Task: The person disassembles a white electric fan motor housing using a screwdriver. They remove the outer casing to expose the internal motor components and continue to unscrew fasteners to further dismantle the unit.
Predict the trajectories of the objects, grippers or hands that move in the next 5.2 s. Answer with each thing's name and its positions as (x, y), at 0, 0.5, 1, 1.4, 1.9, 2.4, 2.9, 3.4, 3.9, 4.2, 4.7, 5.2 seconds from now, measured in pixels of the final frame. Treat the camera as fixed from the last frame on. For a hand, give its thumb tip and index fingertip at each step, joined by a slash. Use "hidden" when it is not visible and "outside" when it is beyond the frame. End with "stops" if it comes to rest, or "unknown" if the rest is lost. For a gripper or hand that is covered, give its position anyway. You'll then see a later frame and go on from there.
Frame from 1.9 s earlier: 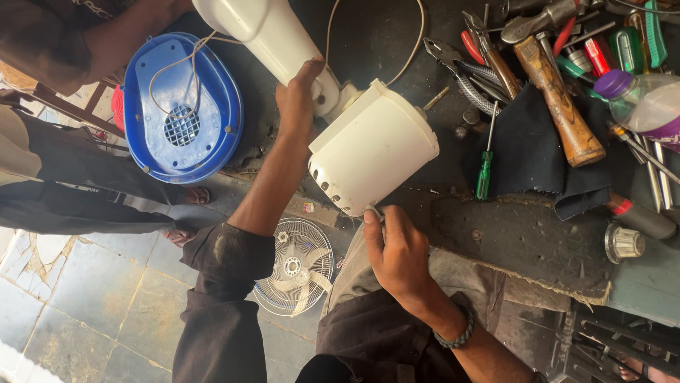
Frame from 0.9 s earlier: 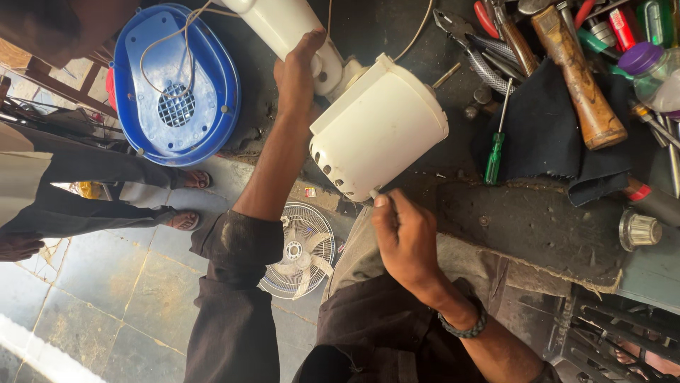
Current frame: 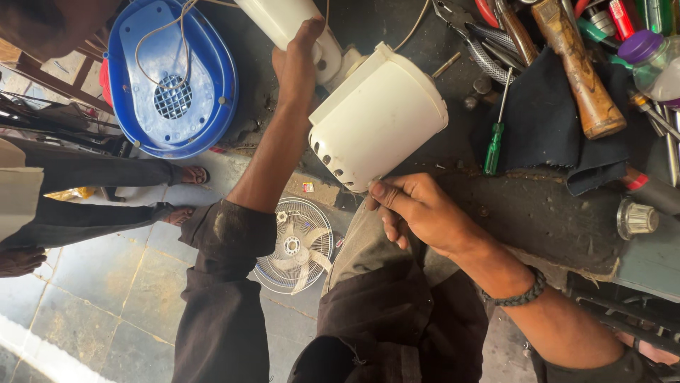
white fan motor housing with mounting arm: (374, 115) (375, 115) (375, 115) (378, 114) (379, 109) (379, 112) (378, 113) (377, 118) (388, 120) (410, 124) (435, 123) (433, 121)
left hand: (314, 24)/(315, 28) (314, 24)/(317, 25) (316, 23)/(317, 26) (317, 26)/(320, 28) (311, 24)/(309, 26) (312, 30)/(315, 29) (310, 30)/(317, 32) (310, 35)/(318, 34) (325, 26)/(311, 20) (368, 54)/(332, 41) (418, 84)/(340, 36) (408, 81)/(335, 38)
right hand: (375, 184)/(373, 213) (374, 184)/(371, 210) (367, 190)/(377, 210) (368, 192)/(388, 204) (377, 200)/(399, 199) (379, 194)/(399, 200) (383, 189)/(392, 205) (375, 193)/(395, 190) (392, 194)/(399, 195) (424, 199)/(415, 204) (457, 195)/(441, 206) (461, 187)/(439, 200)

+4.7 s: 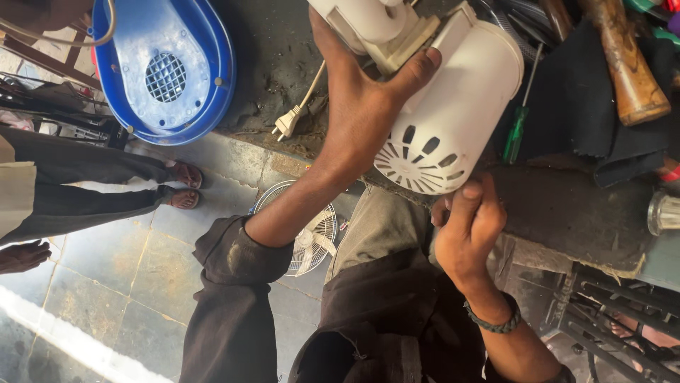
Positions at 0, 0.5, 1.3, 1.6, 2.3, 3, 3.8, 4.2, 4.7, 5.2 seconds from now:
left hand: (431, 56)/outside (419, 52)/(335, 0) (401, 52)/(330, 8) (406, 55)/(332, 5) (396, 59)/(314, 19) (402, 64)/(304, 19) (408, 65)/(306, 13) (401, 62)/(307, 18) (407, 59)/(313, 2) (404, 60)/(309, 11)
right hand: (470, 183)/(450, 194) (475, 174)/(448, 186) (450, 173)/(474, 155) (448, 178)/(465, 163) (468, 173)/(467, 161) (481, 173)/(460, 184) (495, 158)/(468, 210) (495, 153)/(468, 203) (472, 164)/(462, 182) (471, 177)/(451, 182)

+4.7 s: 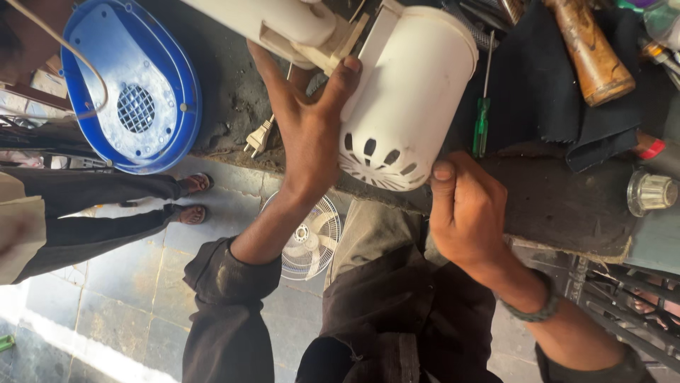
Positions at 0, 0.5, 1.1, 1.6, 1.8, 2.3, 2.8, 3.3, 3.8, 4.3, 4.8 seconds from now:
left hand: (348, 65)/(248, 19) (345, 66)/(246, 29) (338, 76)/(251, 41) (343, 75)/(247, 36) (354, 74)/(250, 29) (349, 78)/(243, 36) (343, 78)/(248, 42) (346, 81)/(248, 41) (350, 91)/(250, 59) (342, 91)/(254, 66) (336, 90)/(259, 70)
right hand: (434, 160)/(433, 177) (439, 172)/(422, 179) (438, 182)/(433, 177) (429, 181)/(451, 172) (438, 180)/(452, 175) (430, 183)/(412, 177) (442, 186)/(442, 188) (429, 188)/(439, 173) (421, 183)/(409, 182) (420, 186)/(419, 172) (431, 182)/(436, 182)

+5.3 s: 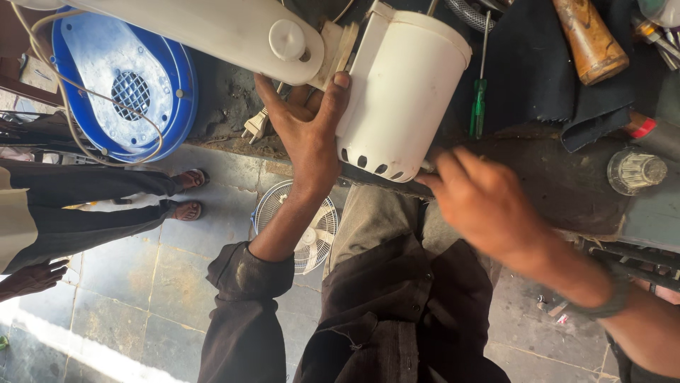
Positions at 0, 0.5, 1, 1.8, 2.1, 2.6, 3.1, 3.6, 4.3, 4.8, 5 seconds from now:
white fan motor housing with mounting arm: (401, 93) (405, 98) (396, 98) (388, 98) (387, 96) (388, 98) (388, 99) (386, 101) (391, 102) stops
left hand: (338, 85)/(260, 67) (344, 88)/(259, 67) (333, 89)/(267, 67) (321, 95)/(279, 76) (321, 95)/(285, 76) (320, 97)/(281, 78) (320, 95)/(284, 76) (319, 97)/(281, 76) (322, 101)/(282, 78) stops
right hand: (427, 179)/(438, 172) (421, 174)/(418, 167) (432, 168)/(425, 173) (424, 166)/(433, 163) (429, 153)/(429, 173) (429, 155)/(428, 182) (422, 162)/(433, 174) (434, 166)/(442, 177) (458, 186)/(461, 181) (464, 171)/(456, 156) (454, 180)/(450, 161)

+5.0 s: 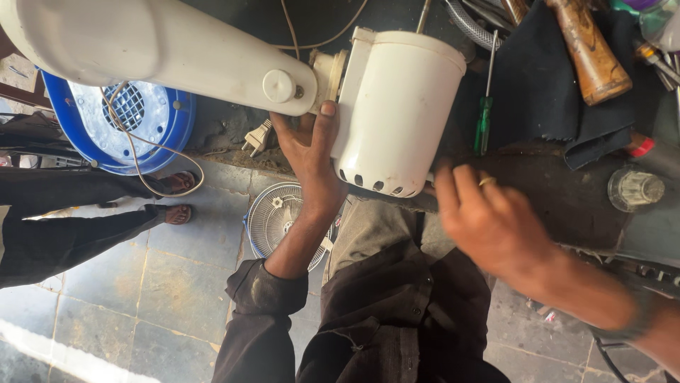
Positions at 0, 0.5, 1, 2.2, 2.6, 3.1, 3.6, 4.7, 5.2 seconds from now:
white fan motor housing with mounting arm: (396, 113) (397, 115) (396, 113) (400, 109) (403, 90) (403, 84) (394, 107) (390, 103) (397, 110)
green-handled screwdriver: (484, 106) (484, 106) (484, 106) (442, 138) (361, 103) (356, 96) hidden (460, 85) outside
left hand: (329, 110)/(288, 83) (331, 111)/(289, 84) (327, 110)/(288, 84) (353, 141)/(299, 116) (346, 141)/(297, 115) (340, 144)/(293, 112) (346, 142)/(296, 112) (417, 172)/(329, 118) (421, 182)/(334, 121)
right hand: (456, 190)/(453, 170) (432, 180)/(426, 187) (444, 190)/(452, 192) (458, 138)/(482, 102) (366, 161)/(347, 143) (348, 166)/(336, 142) (402, 50)/(378, 35) (477, 133)/(471, 92) outside

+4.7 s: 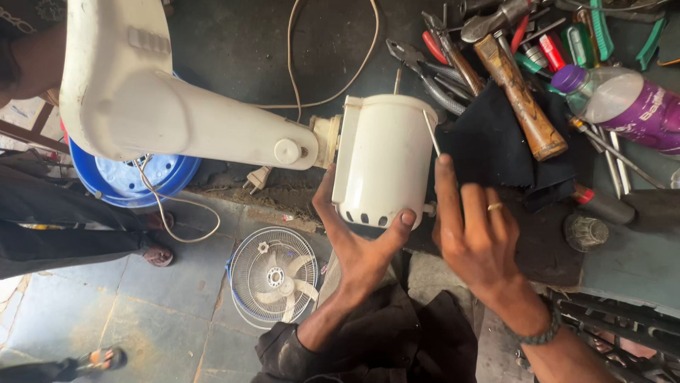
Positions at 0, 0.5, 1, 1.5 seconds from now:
green-handled screwdriver: (438, 151) (492, 98) (573, 160) (503, 184)
left hand: (409, 216)/(332, 172) (412, 225)/(336, 175) (402, 249)/(351, 204) (368, 248)/(385, 204)
right hand: (453, 187)/(446, 156) (505, 82)/(501, 79) (582, 166)/(576, 163) (512, 198)/(509, 183)

